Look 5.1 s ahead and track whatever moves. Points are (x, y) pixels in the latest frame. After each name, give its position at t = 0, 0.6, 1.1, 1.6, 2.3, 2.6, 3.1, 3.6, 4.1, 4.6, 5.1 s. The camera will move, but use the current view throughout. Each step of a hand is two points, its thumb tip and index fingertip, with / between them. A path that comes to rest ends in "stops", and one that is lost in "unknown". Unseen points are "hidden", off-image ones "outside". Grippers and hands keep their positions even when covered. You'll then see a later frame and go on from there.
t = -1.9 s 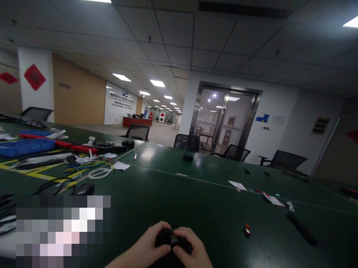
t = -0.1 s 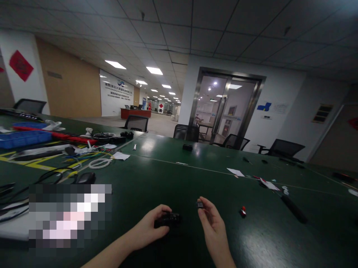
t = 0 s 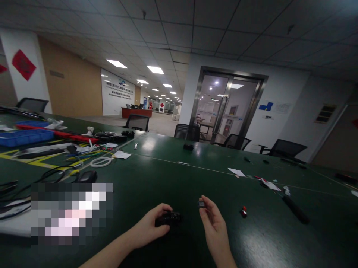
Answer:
small square electronic module: (201, 203) (200, 204) (191, 210) (176, 219) (174, 224) stops
right hand: (201, 208)/(201, 197) (200, 209)/(200, 198) (190, 215)/(189, 206) (178, 226)/(176, 217) (177, 231)/(173, 222) (177, 232)/(174, 219) (178, 230)/(177, 211) (178, 231)/(177, 212) (178, 231)/(176, 214) (177, 232)/(174, 220) (177, 232)/(174, 221)

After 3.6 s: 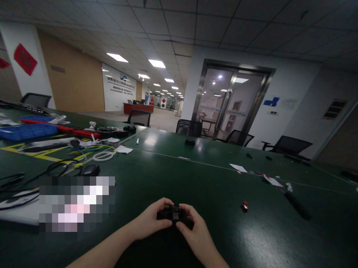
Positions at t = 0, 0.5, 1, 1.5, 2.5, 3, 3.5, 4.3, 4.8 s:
small square electronic module: (175, 216) (176, 216) (176, 218) (176, 217) (178, 215) (183, 212) (192, 203) (198, 200) (199, 200)
right hand: (179, 224)/(178, 206) (179, 224)/(177, 207) (178, 225)/(175, 213) (178, 225)/(175, 214) (180, 222)/(177, 212) (186, 217)/(182, 207) (194, 209)/(194, 197) (199, 205)/(200, 195) (200, 204)/(201, 195)

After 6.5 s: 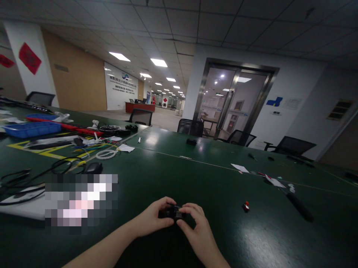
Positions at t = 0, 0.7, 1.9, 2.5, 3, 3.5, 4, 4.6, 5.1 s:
right hand: (181, 220)/(179, 212) (180, 226)/(177, 217) (181, 225)/(180, 216) (183, 218)/(183, 205) (182, 224)/(182, 207) (182, 223)/(182, 206) (182, 224)/(182, 207) (182, 224)/(179, 212) (182, 223)/(179, 214)

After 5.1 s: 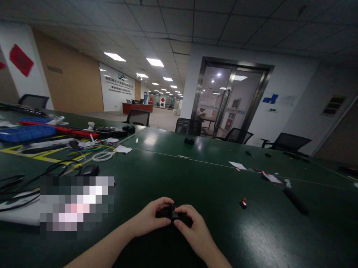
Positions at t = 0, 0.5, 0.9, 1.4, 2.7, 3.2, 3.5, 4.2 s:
small square electronic module: (175, 215) (175, 215) (177, 212) (187, 204) (199, 196) (197, 197) (194, 200) (176, 212)
right hand: (177, 221)/(174, 213) (176, 221)/(174, 214) (179, 217)/(177, 211) (188, 209)/(186, 199) (200, 201)/(200, 192) (198, 202)/(198, 193) (193, 205)/(194, 197) (178, 218)/(177, 210)

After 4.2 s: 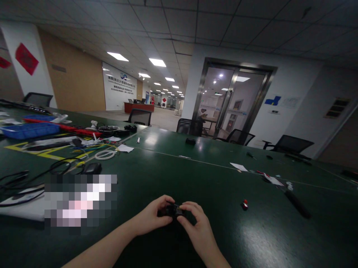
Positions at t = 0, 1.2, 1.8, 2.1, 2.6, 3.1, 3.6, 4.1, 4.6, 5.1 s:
small square electronic module: (179, 211) (175, 215) (174, 216) (174, 216) (176, 213) (177, 215) (189, 204) (204, 196) stops
right hand: (181, 217)/(179, 209) (180, 221)/(180, 204) (178, 223)/(178, 205) (179, 223)/(178, 205) (182, 219)/(178, 205) (180, 221)/(177, 214) (191, 208)/(189, 200) (203, 201)/(204, 193) (205, 200)/(208, 192) (204, 200)/(208, 192)

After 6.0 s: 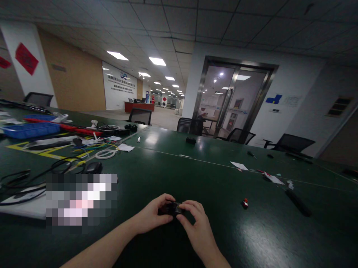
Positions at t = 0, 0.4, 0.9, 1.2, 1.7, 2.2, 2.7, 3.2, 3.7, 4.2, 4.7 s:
small square electronic module: (179, 210) (178, 212) (178, 213) (179, 213) (178, 212) (179, 211) (177, 209) (176, 209) (176, 212) (181, 208) (197, 198)
right hand: (181, 215)/(179, 208) (181, 217)/(178, 211) (179, 219)/(178, 213) (180, 219)/(179, 212) (182, 211)/(179, 207) (184, 210)/(181, 203) (180, 216)/(179, 203) (179, 216)/(179, 202) (178, 219)/(176, 208) (182, 213)/(180, 205) (196, 202)/(195, 193)

